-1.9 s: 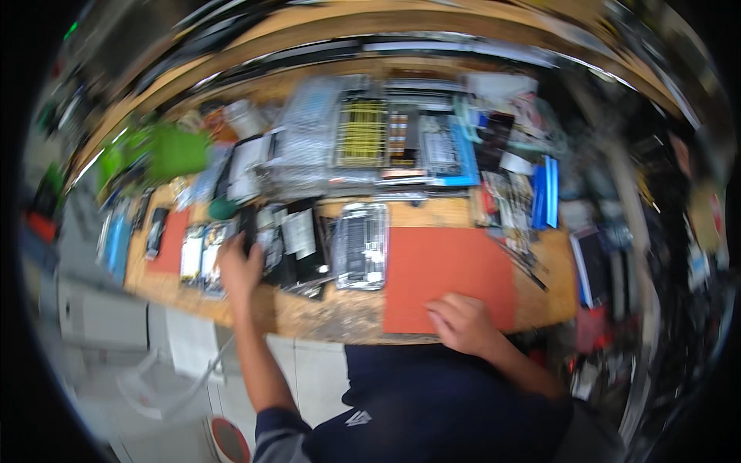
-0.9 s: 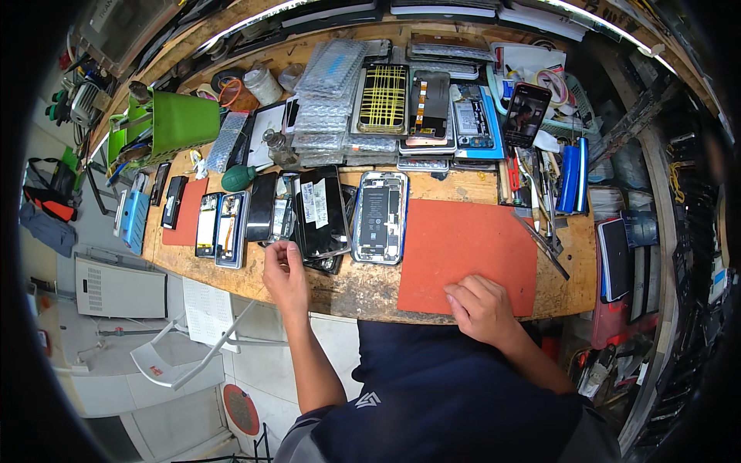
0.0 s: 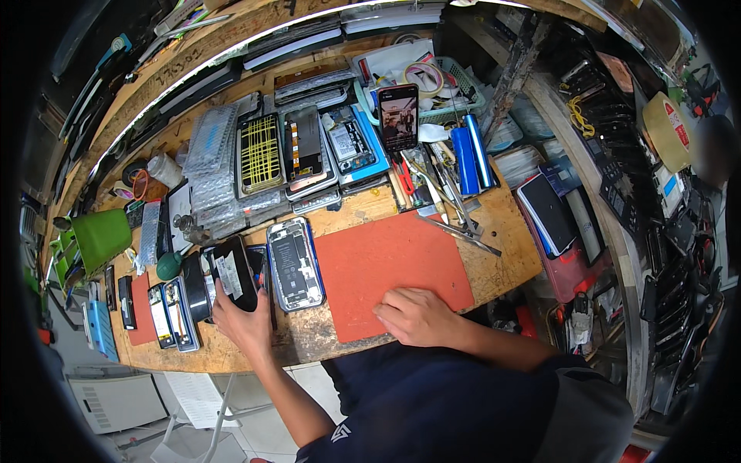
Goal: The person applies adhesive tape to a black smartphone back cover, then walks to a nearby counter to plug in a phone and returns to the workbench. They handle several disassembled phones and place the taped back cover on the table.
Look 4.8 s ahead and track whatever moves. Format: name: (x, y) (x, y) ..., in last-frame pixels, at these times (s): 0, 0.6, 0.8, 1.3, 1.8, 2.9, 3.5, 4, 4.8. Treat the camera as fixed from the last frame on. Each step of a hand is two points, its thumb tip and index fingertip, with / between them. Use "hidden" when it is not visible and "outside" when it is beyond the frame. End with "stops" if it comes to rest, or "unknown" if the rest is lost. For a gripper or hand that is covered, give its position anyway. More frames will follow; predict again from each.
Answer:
black phone screen with white label: (235, 275) (225, 276) (291, 264) stops
left hand: (259, 295)/(215, 283) (256, 299)/(211, 285) (320, 290)/(274, 272) (271, 290)/(237, 274) (268, 294)/(232, 283) (179, 313)/(178, 309) (198, 308)/(191, 303) (209, 307)/(200, 303) (210, 317)/(201, 317)
right hand: (388, 322)/(382, 313) (389, 317)/(383, 309) (391, 315)/(385, 309) (393, 310)/(387, 307) stops

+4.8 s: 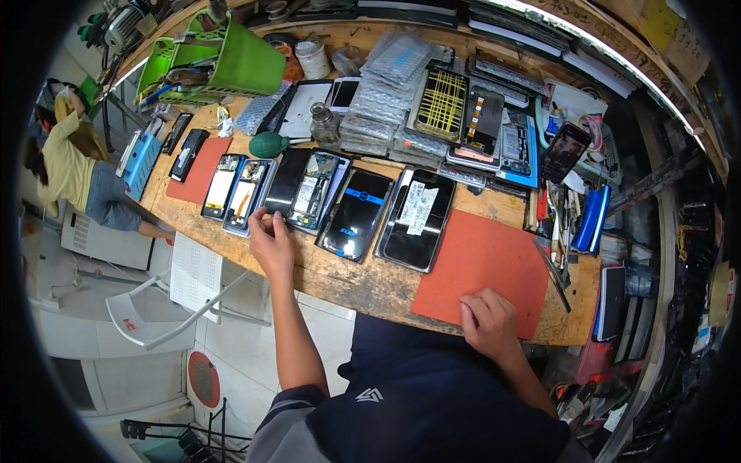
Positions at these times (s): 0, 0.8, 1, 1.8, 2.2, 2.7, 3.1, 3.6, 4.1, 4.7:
left hand: (277, 214)/(265, 209) (220, 179)/(207, 169) (188, 220)/(183, 217) (184, 229)/(179, 224) (290, 289)/(296, 284) (337, 343)/(305, 327) (344, 333)/(313, 316) (331, 337)/(302, 320) (342, 381)/(327, 360) (367, 377)/(385, 360)
right hand: (467, 306)/(465, 301) (465, 312)/(466, 303) (465, 312)/(465, 304) (437, 326)/(443, 324) (436, 327)/(442, 327) (449, 311)/(456, 314) (458, 305)/(462, 305) (451, 308)/(455, 309) (444, 321)/(450, 320) (437, 333)/(443, 327)

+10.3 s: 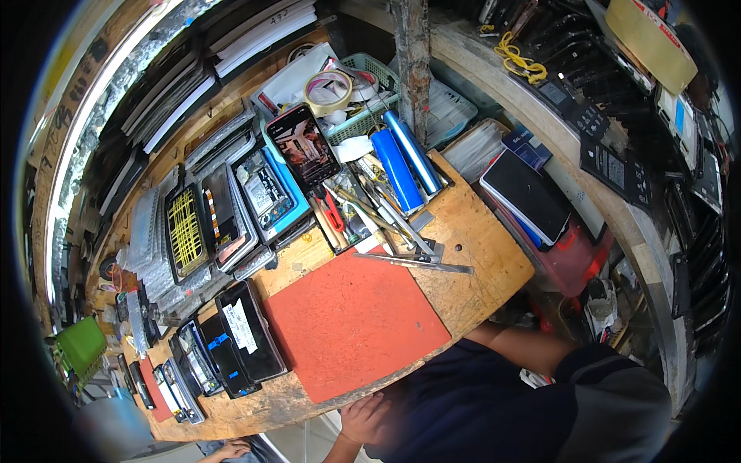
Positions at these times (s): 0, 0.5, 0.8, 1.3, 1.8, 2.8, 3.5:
left hand: (387, 423)/(389, 404) (388, 424)/(390, 405) (390, 425)/(391, 403) (387, 426)/(385, 405) (390, 450)/(381, 434) (281, 435)/(283, 426) (309, 442)/(317, 429)

